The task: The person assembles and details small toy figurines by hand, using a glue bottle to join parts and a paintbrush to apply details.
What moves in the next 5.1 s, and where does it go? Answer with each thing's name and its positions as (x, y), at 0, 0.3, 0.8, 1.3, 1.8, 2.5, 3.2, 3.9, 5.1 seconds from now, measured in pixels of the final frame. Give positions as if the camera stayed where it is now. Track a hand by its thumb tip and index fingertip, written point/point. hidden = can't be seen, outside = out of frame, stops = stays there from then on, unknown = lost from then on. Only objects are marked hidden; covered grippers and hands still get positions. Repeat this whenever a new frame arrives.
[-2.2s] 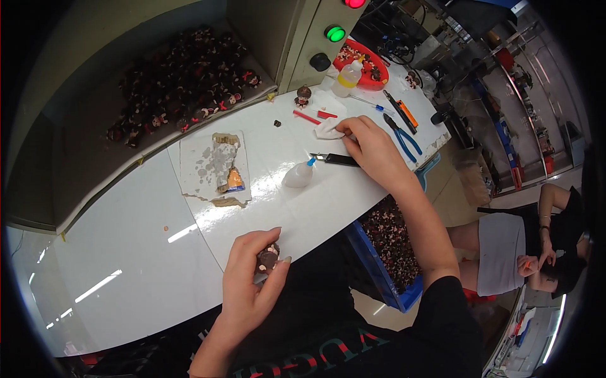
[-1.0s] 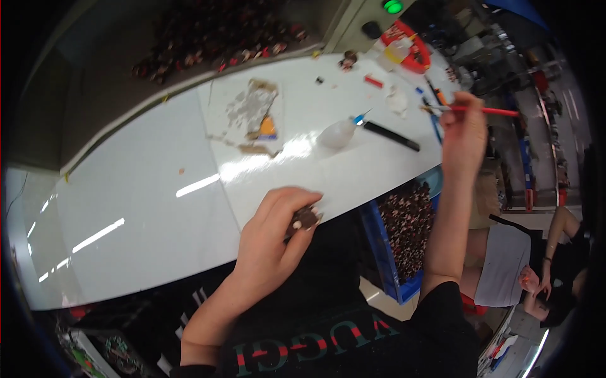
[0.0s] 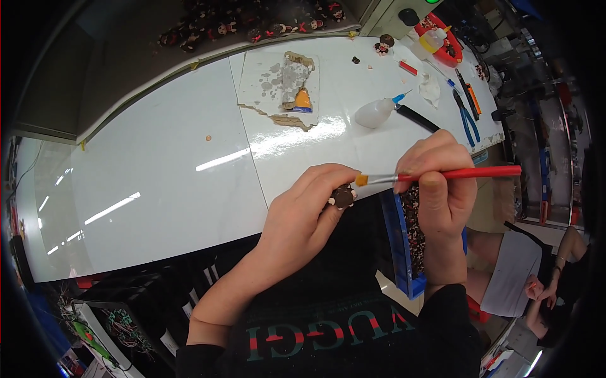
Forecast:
small brown toy figurine: (343, 197) (342, 198) (340, 198) (338, 200) (339, 196) (341, 200) (340, 192) (356, 198) (330, 177)
red-handled paintbrush: (439, 175) (436, 183) (446, 191) (434, 202) (449, 185) (444, 102) (452, 119) stops
left hand: (339, 202)/(351, 175) (338, 203)/(352, 173) (336, 202)/(352, 176) (335, 204)/(354, 178) (340, 200)/(353, 177) (354, 208)/(358, 181) (346, 197)/(353, 170) (362, 209)/(369, 180) (340, 184)/(341, 152)
right hand: (413, 177)/(411, 165) (406, 184)/(407, 171) (405, 200)/(409, 187) (398, 207)/(400, 198) (426, 188)/(419, 184) (448, 104)/(450, 98) (494, 210)/(466, 208) (398, 172)/(394, 164) (355, 242)/(345, 236)

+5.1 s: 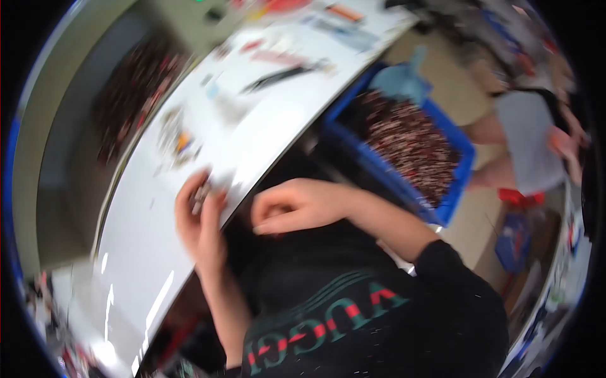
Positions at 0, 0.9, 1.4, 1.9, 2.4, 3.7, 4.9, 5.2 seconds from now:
left hand: (210, 195)/(198, 175) (194, 197)/(184, 183) (201, 191)/(194, 178) (203, 189)/(197, 174) (202, 191)/(194, 177) (204, 200)/(187, 184) (212, 199)/(184, 179) (212, 206)/(184, 185)
right hand: (258, 227)/(257, 226) (236, 213)/(228, 199) (246, 219)/(237, 201) (252, 235)/(240, 219) (250, 234)/(240, 219) (243, 248)/(247, 243) (215, 216)/(205, 197) (214, 200)/(205, 179)

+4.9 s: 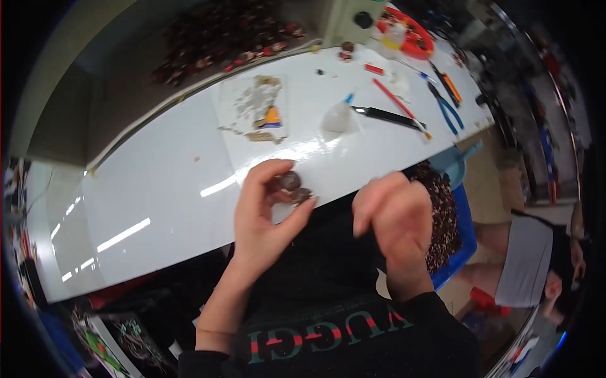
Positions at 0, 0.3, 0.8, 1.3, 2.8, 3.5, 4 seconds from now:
small brown toy figurine: (294, 188) (293, 193) (303, 189) (311, 185) (275, 199) (268, 201) (263, 200)
left hand: (309, 204)/(289, 164) (304, 210)/(289, 171) (306, 211)/(300, 171) (287, 191)/(296, 164) (251, 205)/(268, 187) (250, 205)/(261, 179) (244, 206)/(255, 183)
right hand: (379, 257)/(376, 231) (313, 207)/(316, 180) (308, 210)/(315, 171) (319, 205)/(319, 169) (283, 207)/(282, 182) (271, 226)/(280, 190) (267, 220)/(273, 187)

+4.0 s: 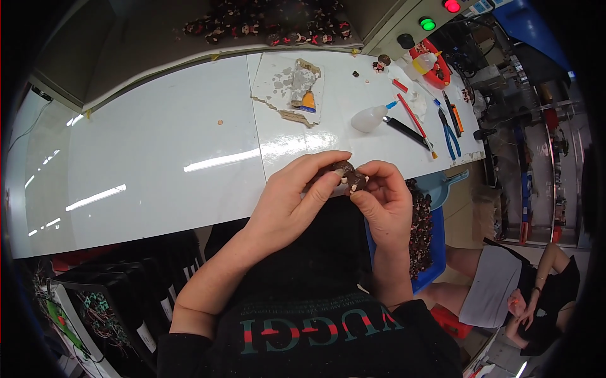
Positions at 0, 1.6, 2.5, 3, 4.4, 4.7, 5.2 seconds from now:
small brown toy figurine: (350, 177) (325, 167) (322, 172) (327, 167) hidden hidden hidden
glue bottle with blue nozzle: (369, 118) (393, 195) (390, 196) (388, 196) (337, 62) stops
left hand: (334, 178)/(341, 159) (338, 190)/(333, 150) (334, 193)/(332, 154) (347, 187)/(337, 149) (401, 182)/(376, 150) (392, 173)/(363, 143) (386, 182)/(362, 151)
right hand: (349, 198)/(359, 167) (366, 203)/(377, 171) unknown

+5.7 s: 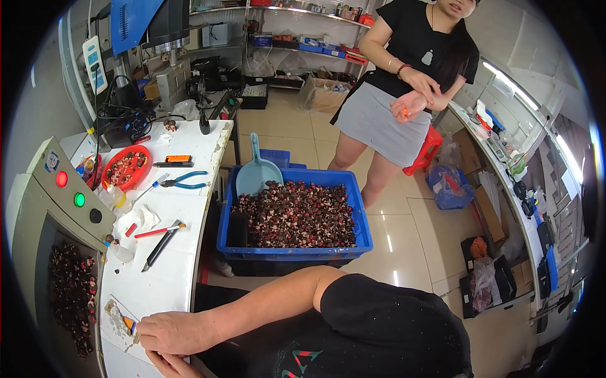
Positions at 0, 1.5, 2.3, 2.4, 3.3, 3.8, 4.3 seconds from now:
left hand: (156, 344)/(148, 336) outside/(165, 370) outside outside/(151, 375) (140, 341)/(136, 337) (136, 348)/(131, 338) (137, 347)/(133, 340)
right hand: (159, 353)/(154, 344) outside outside outside (136, 351)/(131, 342) (132, 353)/(129, 347) (135, 355)/(131, 348)

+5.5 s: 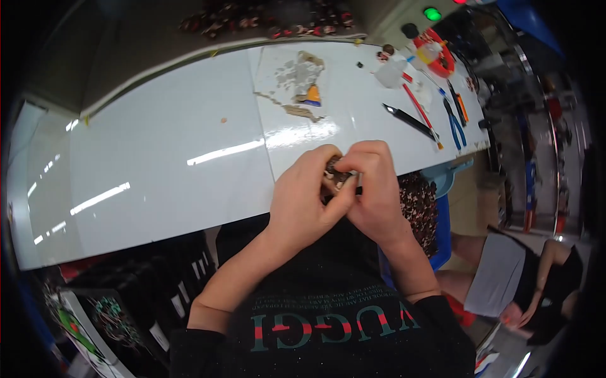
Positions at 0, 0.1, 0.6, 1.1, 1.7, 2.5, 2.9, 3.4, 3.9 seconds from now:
small brown toy figurine: (336, 174) (329, 173) (308, 183) (304, 182) (353, 194) hidden hidden hidden hidden
left hand: (349, 181)/(336, 157) (343, 182)/(327, 159) (324, 189)/(307, 167) (323, 191)/(304, 169) (360, 190)/(357, 166) (344, 176)/(332, 143) stops
right hand: (333, 180)/(343, 161) (324, 180)/(331, 162) (302, 187)/(305, 167) (299, 189)/(308, 167) (367, 202)/(377, 189) (359, 202)/(379, 194) (359, 203)/(376, 194) stops

